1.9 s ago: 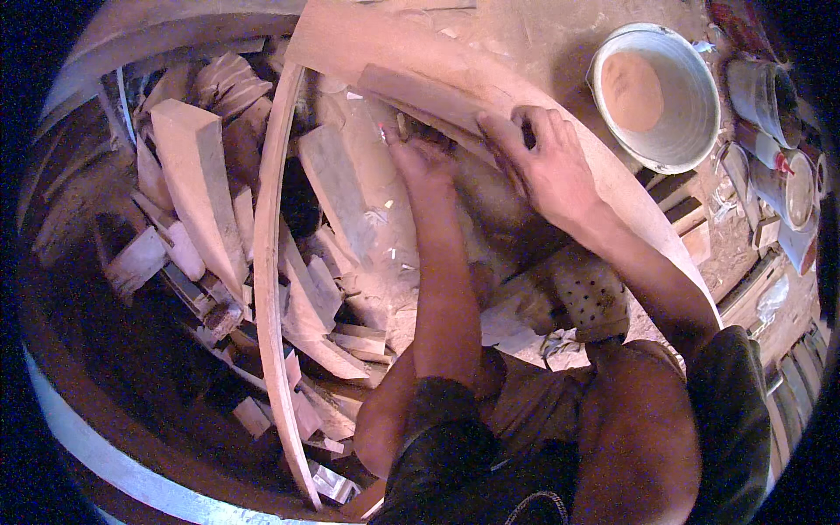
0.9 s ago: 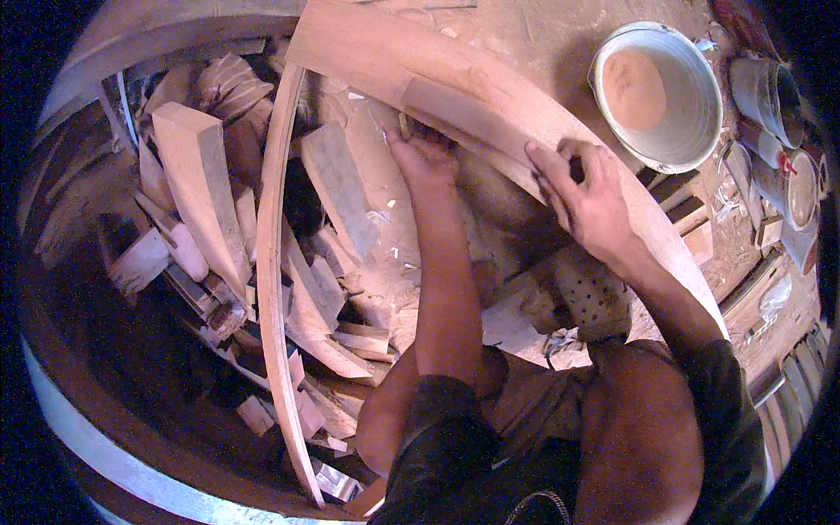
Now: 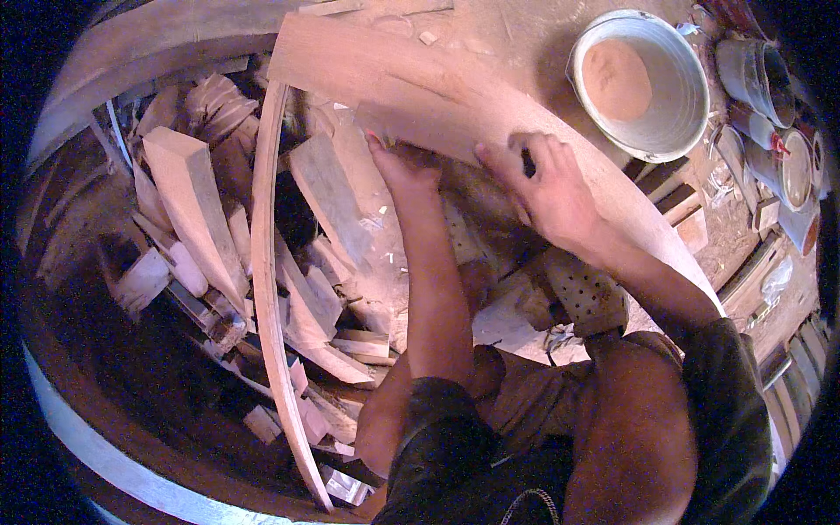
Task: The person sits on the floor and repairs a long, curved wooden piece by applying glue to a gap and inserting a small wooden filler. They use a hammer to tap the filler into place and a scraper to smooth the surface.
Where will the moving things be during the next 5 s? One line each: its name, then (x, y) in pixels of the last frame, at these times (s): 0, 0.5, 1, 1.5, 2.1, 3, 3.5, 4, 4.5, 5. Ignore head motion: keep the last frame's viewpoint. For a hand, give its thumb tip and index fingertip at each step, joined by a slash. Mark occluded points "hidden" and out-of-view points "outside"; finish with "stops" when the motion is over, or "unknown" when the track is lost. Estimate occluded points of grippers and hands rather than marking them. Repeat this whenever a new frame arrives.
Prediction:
long wide curved wooden plank: (514, 121) (514, 120) (513, 115) (524, 156) (552, 183) (502, 144) (514, 137) (498, 118) (495, 133) (493, 133)
flat dark sanding stick: (430, 135) (428, 119) (435, 118) (595, 206) (616, 229) (616, 229) (616, 229) hidden hidden hidden
small white glue bottle: (688, 29) (688, 29) (688, 29) (688, 29) (688, 29) (714, 28) (616, 11) (485, 97) (478, 118) (473, 122)
left hand: (359, 128)/(399, 102) (360, 130)/(399, 105) (362, 129)/(405, 105) (363, 129)/(392, 108) (351, 126)/(384, 111) (374, 125)/(399, 110) (376, 117)/(396, 99) (376, 105)/(402, 94) (374, 108)/(400, 96) (373, 111)/(403, 95)
right hand: (519, 182)/(484, 148) (515, 165)/(485, 134) (520, 163)/(490, 130) (633, 262)/(633, 233) (694, 47)/(700, 52) (692, 22)/(705, 23) (615, 31)/(629, 10) (487, 105)/(487, 100) (470, 125)/(481, 110) (463, 130)/(479, 116)

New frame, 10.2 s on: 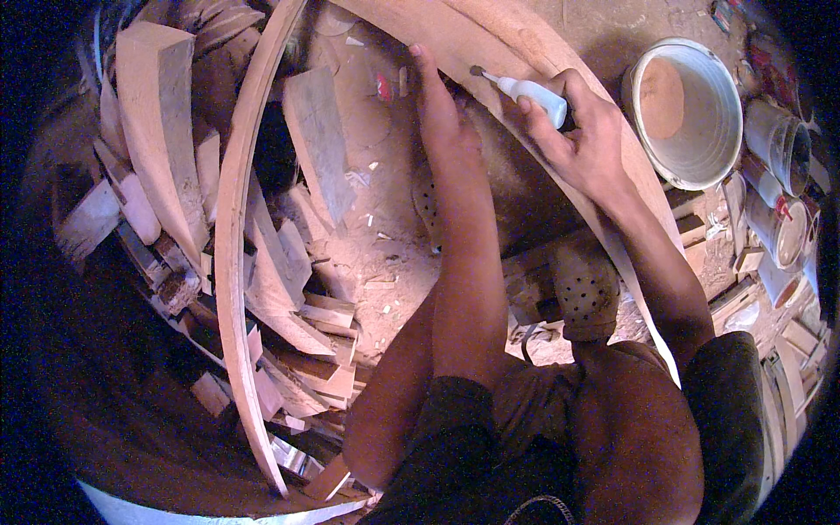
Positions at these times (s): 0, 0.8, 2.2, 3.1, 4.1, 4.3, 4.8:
small white glue bottle: (534, 98) (553, 95) (540, 99) (544, 100) stops
right hand: (525, 102)/(551, 102) (542, 96)/(562, 97) (529, 101)/(550, 97) stops

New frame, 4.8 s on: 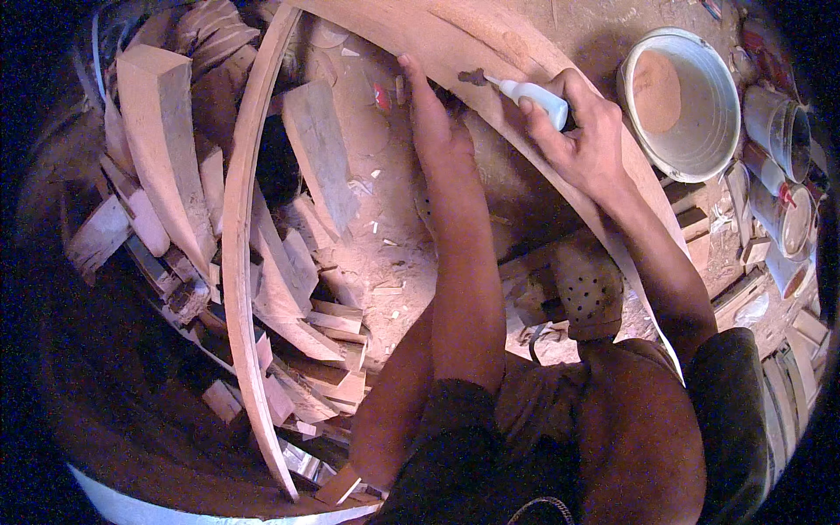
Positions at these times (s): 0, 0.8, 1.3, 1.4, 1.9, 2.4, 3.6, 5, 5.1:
long wide curved wooden plank: (545, 114) (545, 115) (546, 114) (546, 114) (546, 116) (543, 124) (521, 146) (506, 145) (506, 145)
small white glue bottle: (537, 101) (537, 101) (537, 100) (537, 100) (556, 86) (656, 86) (706, 147) hidden hidden
left hand: (397, 59)/(429, 46) (402, 57)/(424, 46) (402, 57)/(424, 45) (400, 56)/(423, 43) (400, 56)/(429, 43) (398, 63)/(429, 55) (366, 74)/(395, 69) (373, 116)/(394, 116) (399, 126)/(413, 131)
right hand: (523, 103)/(550, 103) (524, 103)/(553, 101) (524, 102)/(552, 101) (524, 101)/(554, 101) (546, 84)/(557, 84) (671, 89)/(659, 82) (696, 139)/(706, 148) (684, 131)/(688, 136) (696, 144)/(699, 150)

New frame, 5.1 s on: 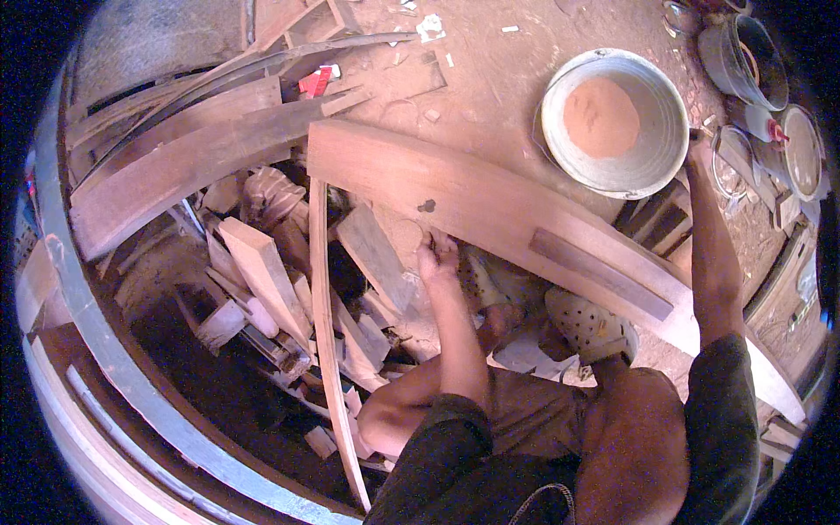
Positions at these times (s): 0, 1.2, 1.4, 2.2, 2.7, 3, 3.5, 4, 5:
long wide curved wooden plank: (512, 218) (505, 190) (496, 180) (506, 167) (509, 169) (499, 175) (503, 181) (502, 183) (510, 183)
flat dark sanding stick: (604, 274) (598, 257) (604, 246) (593, 222) (507, 201) (486, 194) (469, 180) (469, 173) (484, 197)
left hand: (429, 226)/(439, 228) (410, 220)/(432, 187) (408, 201)/(433, 167) (431, 187)/(451, 157) stops
right hand: (691, 136)/(699, 139) (593, 255)/(601, 226) (616, 286)/(626, 245) (603, 272)/(601, 234) (520, 239)/(506, 206) (506, 231)/(490, 198) (490, 216)/(471, 188) (496, 214)/(472, 184) (504, 233)/(483, 204)

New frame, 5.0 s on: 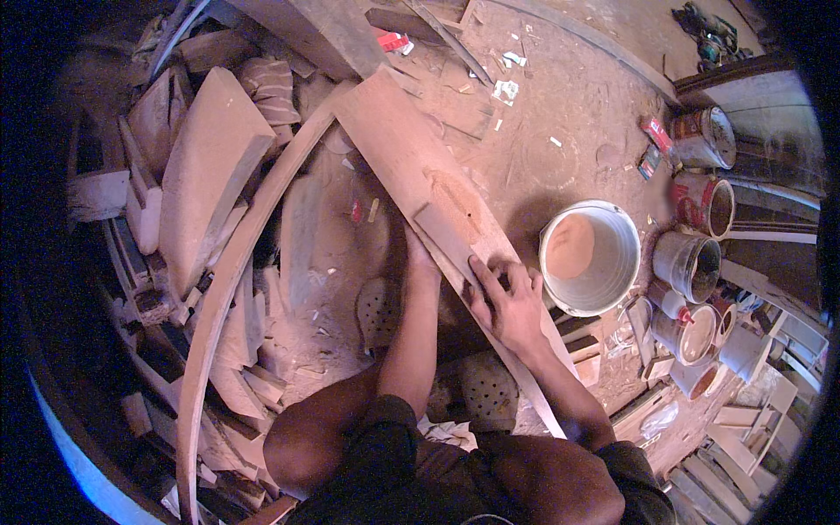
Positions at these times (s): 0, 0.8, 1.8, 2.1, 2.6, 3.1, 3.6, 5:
flat dark sanding stick: (454, 247) (466, 220) (459, 223) (471, 214) (465, 243) (463, 191) (466, 250) (448, 186)
right hand: (477, 290)/(479, 256) (488, 273)/(490, 236) (481, 274)/(484, 242) (487, 260)/(491, 229) (486, 287)/(488, 258) (486, 241)/(489, 208) (486, 295)/(490, 265) (479, 178)/(490, 167)

